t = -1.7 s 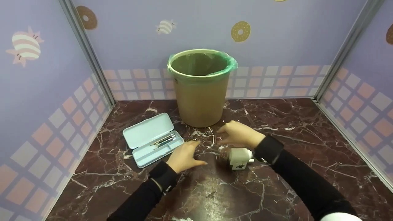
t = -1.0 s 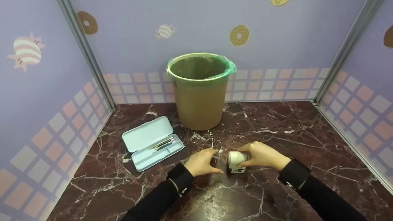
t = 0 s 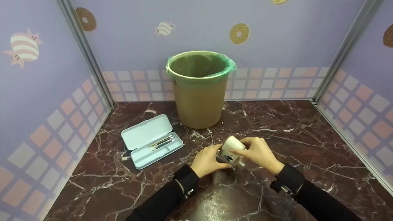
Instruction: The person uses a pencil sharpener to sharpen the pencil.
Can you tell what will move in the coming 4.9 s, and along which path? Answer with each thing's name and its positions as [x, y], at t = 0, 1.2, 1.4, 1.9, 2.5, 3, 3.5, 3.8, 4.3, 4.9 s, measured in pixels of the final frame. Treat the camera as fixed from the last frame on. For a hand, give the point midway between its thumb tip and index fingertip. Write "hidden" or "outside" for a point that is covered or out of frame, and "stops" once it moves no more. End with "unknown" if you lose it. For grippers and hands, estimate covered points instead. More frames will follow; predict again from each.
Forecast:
white hand-crank pencil sharpener: [230, 151] [226, 151] [226, 153] [227, 157] [229, 149] [229, 145] [227, 148] [226, 155] [223, 156] [219, 157]
left hand: [225, 153] [221, 156] [221, 158] [223, 162] [225, 152] [223, 148] [222, 151] [220, 157] [217, 159] [216, 161]
right hand: [231, 146] [231, 144] [232, 147] [227, 153] [229, 140] [227, 140] [227, 146] [229, 155] [223, 158] [221, 158]

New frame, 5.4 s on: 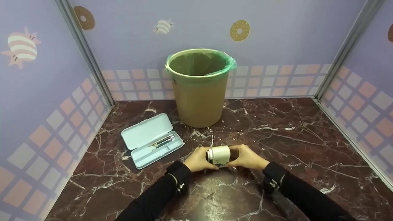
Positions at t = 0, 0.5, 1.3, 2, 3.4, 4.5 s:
clear plastic shavings drawer: hidden hidden [234, 159] [241, 159] [223, 56] [205, 64]
right hand: [222, 158] [223, 158] [233, 157] [245, 153] [220, 55] [200, 63]

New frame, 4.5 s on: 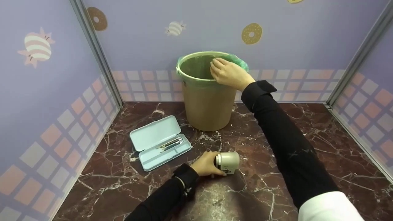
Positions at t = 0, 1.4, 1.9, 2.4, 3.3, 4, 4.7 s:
clear plastic shavings drawer: [217, 68] [229, 66] [243, 75] [246, 124] [253, 167] [245, 166] [240, 166]
right hand: [212, 66] [233, 62] [241, 75] [251, 124] [248, 163] [244, 163] [234, 163]

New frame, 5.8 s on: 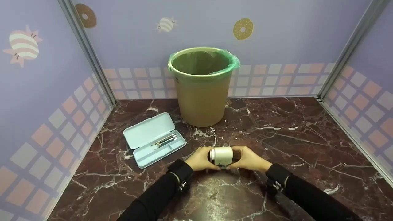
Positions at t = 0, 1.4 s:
white hand-crank pencil sharpener: [222, 157] [291, 131]
left hand: [218, 160] [202, 129]
right hand: [223, 158] [289, 135]

